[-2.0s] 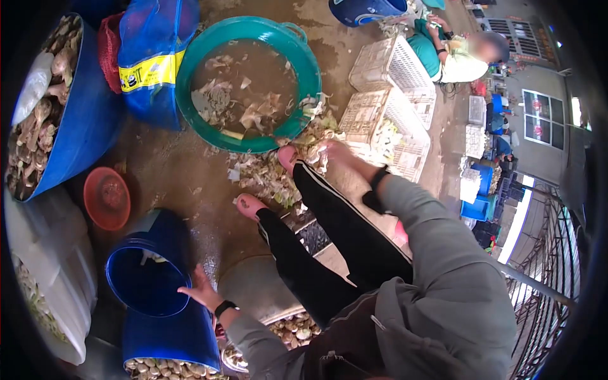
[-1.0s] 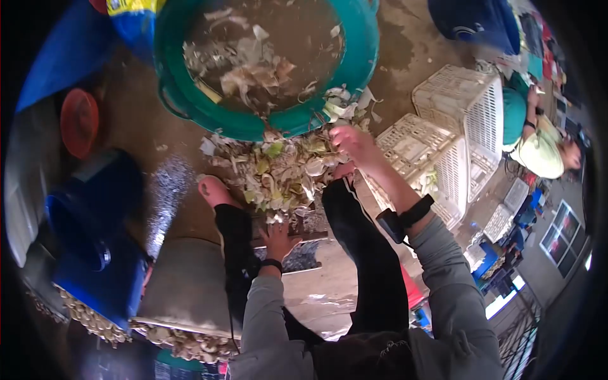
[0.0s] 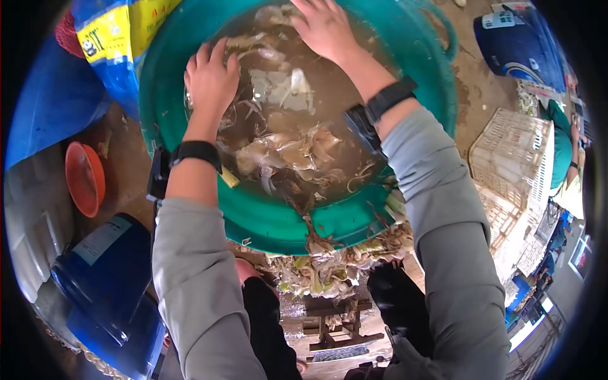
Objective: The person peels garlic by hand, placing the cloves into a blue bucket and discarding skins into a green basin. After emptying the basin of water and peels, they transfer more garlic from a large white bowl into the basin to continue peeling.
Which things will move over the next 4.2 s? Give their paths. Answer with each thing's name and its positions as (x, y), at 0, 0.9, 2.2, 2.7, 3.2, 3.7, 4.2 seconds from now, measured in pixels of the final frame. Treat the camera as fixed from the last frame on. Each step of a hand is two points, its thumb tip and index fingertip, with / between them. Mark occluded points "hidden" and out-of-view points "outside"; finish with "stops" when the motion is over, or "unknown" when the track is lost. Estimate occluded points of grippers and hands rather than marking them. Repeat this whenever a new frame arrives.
clump of wet garlic skins: (290, 152) (331, 225) hidden hidden hidden hidden hidden
handful of wet garlic skins: hidden hidden (331, 192) (365, 239) hidden hidden hidden
pale yellow garlic stalk piece: (229, 177) (229, 177) (229, 177) (229, 177) (318, 211) hidden hidden
left hand: (235, 57)/(223, 42) (317, 195)/(309, 202) (316, 179)/(303, 182) (300, 235)/(289, 216) (318, 236)/(317, 224) (267, 167)/(256, 147) (313, 194)/(307, 189)
right hand: (295, 18)/outside (325, 197)/(327, 194) (333, 172)/(336, 156) (382, 241)/(375, 223) (369, 284)/(367, 280) (392, 124)/(393, 103) (323, 177)/(323, 168)

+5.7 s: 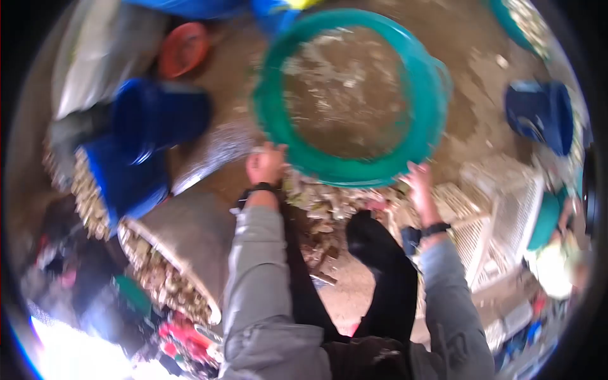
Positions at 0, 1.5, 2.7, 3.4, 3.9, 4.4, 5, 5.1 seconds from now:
green plastic basin: (350, 98) (302, 102) (225, 135) (221, 168) (218, 169) (226, 164) (215, 170) (220, 169)
small clump of garlic scraps: hidden hidden (259, 188) (259, 188) (259, 188) (259, 188) (259, 188) (247, 191)
left hand: (286, 150)/(278, 143) (288, 174)/(289, 171) (299, 194)/(305, 191) (250, 230)/(244, 223) (225, 211)/(225, 206) (231, 193)/(217, 185) (226, 198)/(215, 188) (222, 197)/(215, 186)
right hand: (410, 162)/(413, 163) (354, 116)/(359, 107) (176, 227)/(176, 242) (270, 162)/(273, 153) (306, 212)/(301, 207) (323, 199)/(315, 192) (227, 201)/(217, 195) (253, 197)/(245, 190)

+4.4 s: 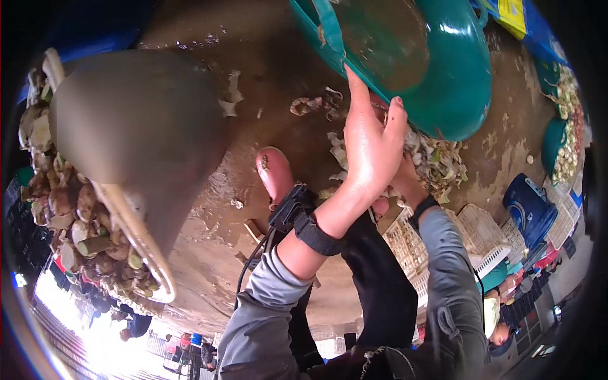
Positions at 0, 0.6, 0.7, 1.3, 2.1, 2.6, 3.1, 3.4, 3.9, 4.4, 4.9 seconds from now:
green plastic basin: (399, 47) (344, 31) (344, 37) (341, 50) (336, 76) (315, 54) stops
small clump of garlic scraps: (309, 104) (309, 104) (280, 97) (352, 193) hidden hidden hidden hidden hidden hidden hidden
handful of garlic bulbs: hidden hidden hidden hidden hidden hidden (55, 246) (58, 313) hidden hidden hidden
handful of garlic bulbs: hidden hidden hidden hidden hidden hidden hidden (48, 226) (75, 153) (63, 174) hidden
left hand: (393, 103)/(352, 60) (339, 96)/(302, 59) (322, 86)/(303, 56) (284, 153)/(269, 139) (266, 182)/(257, 175) (114, 376)/(87, 374) (74, 266)/(51, 243) (81, 336)/(27, 268) (66, 196)/(61, 178) (57, 212)/(52, 181) unknown
right hand: (383, 169)/(378, 155) (230, 94)/(221, 77) (285, 110)/(278, 93) (413, 189)/(411, 175) (428, 148)/(436, 134) (173, 307)/(142, 279) (53, 244)/(43, 228) (52, 299)/(33, 256) (84, 156)/(90, 100) (70, 185)/(68, 148) unknown

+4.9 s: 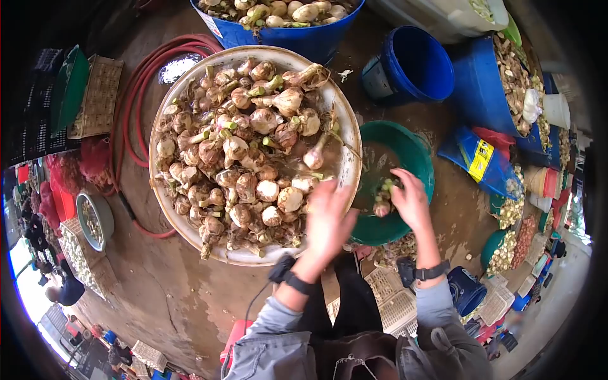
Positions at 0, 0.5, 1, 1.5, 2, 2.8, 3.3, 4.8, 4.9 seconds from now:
handful of garlic bulbs: (307, 122) (308, 123) (353, 163) (400, 197) hidden hidden hidden hidden hidden
handful of garlic bulbs: hidden hidden hidden hidden hidden (298, 149) (392, 192) hidden hidden
left hand: (352, 210)/(349, 188) (296, 144)/(290, 124) (351, 179)/(349, 150) (397, 211)/(398, 194) (398, 217)/(404, 202) (295, 157)/(288, 142) (392, 216)/(384, 189) (300, 230)/(288, 201) (300, 220)/(291, 189)
right hand: (395, 189)/(397, 170) (335, 135)/(338, 129) (356, 175)/(355, 161) (468, 231)/(464, 221) (452, 264)/(456, 255) (304, 133)/(312, 130) (405, 178)/(409, 173) (307, 171)/(313, 151) (299, 170)/(313, 152)

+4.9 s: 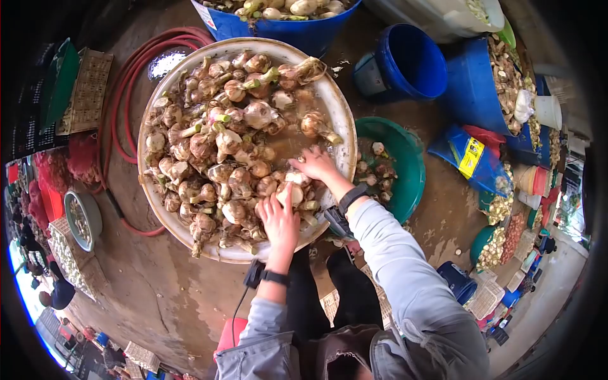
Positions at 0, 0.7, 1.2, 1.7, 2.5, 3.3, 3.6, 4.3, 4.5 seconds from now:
handful of garlic bulbs: (293, 186) (309, 175) (379, 191) hidden hidden hidden hidden hidden hidden
handful of garlic bulbs: hidden hidden hidden (301, 146) (328, 165) hidden hidden hidden hidden
handful of garlic bulbs: hidden hidden hidden hidden hidden (299, 143) (335, 165) hidden hidden
handful of garlic bulbs: hidden hidden hidden hidden (258, 114) (258, 114) (258, 114) (276, 115) (286, 125)
left hand: (294, 216)/(286, 184) (318, 197)/(291, 169) (336, 185)/(325, 165) (291, 143)/(284, 147) (336, 173)/(327, 158) (276, 134)/(293, 132) (318, 163)/(325, 154) (268, 132)/(270, 110) (295, 136)/(283, 118)
right hand: (292, 165)/(306, 147) (310, 163)/(314, 149) (391, 177)/(396, 156) (295, 124)/(301, 108) (332, 162)/(335, 141) (287, 123)/(293, 119) (341, 145)/(334, 136) (283, 102)/(289, 105) (295, 120)/(297, 119)

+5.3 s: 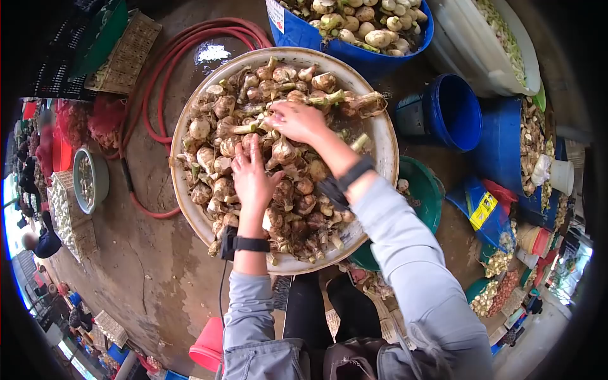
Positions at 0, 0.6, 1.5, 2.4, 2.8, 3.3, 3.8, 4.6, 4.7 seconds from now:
handful of garlic bulbs: (266, 141) (419, 233) hidden hidden hidden hidden hidden hidden hidden
handful of garlic bulbs: hidden hidden hidden (351, 143) (342, 141) (431, 213) hidden hidden hidden
handful of garlic bulbs: hidden hidden hidden hidden hidden (347, 172) (340, 169) (424, 215) (439, 228)
left hand: (277, 174)/(252, 135) (403, 247)/(416, 218) (339, 179)/(324, 161) (335, 151)/(322, 138) (340, 134)/(326, 128) (417, 218)/(414, 195) (334, 162)/(313, 149) (420, 236)/(391, 199) (430, 248)/(419, 211)
right hand: (273, 121)/(277, 106) (429, 222)/(428, 208) (334, 158)/(334, 156) (383, 182)/(391, 163) (354, 129)/(342, 135) (449, 210)/(439, 209) (355, 152)/(365, 153) (442, 202)/(430, 187) (455, 219)/(449, 206)

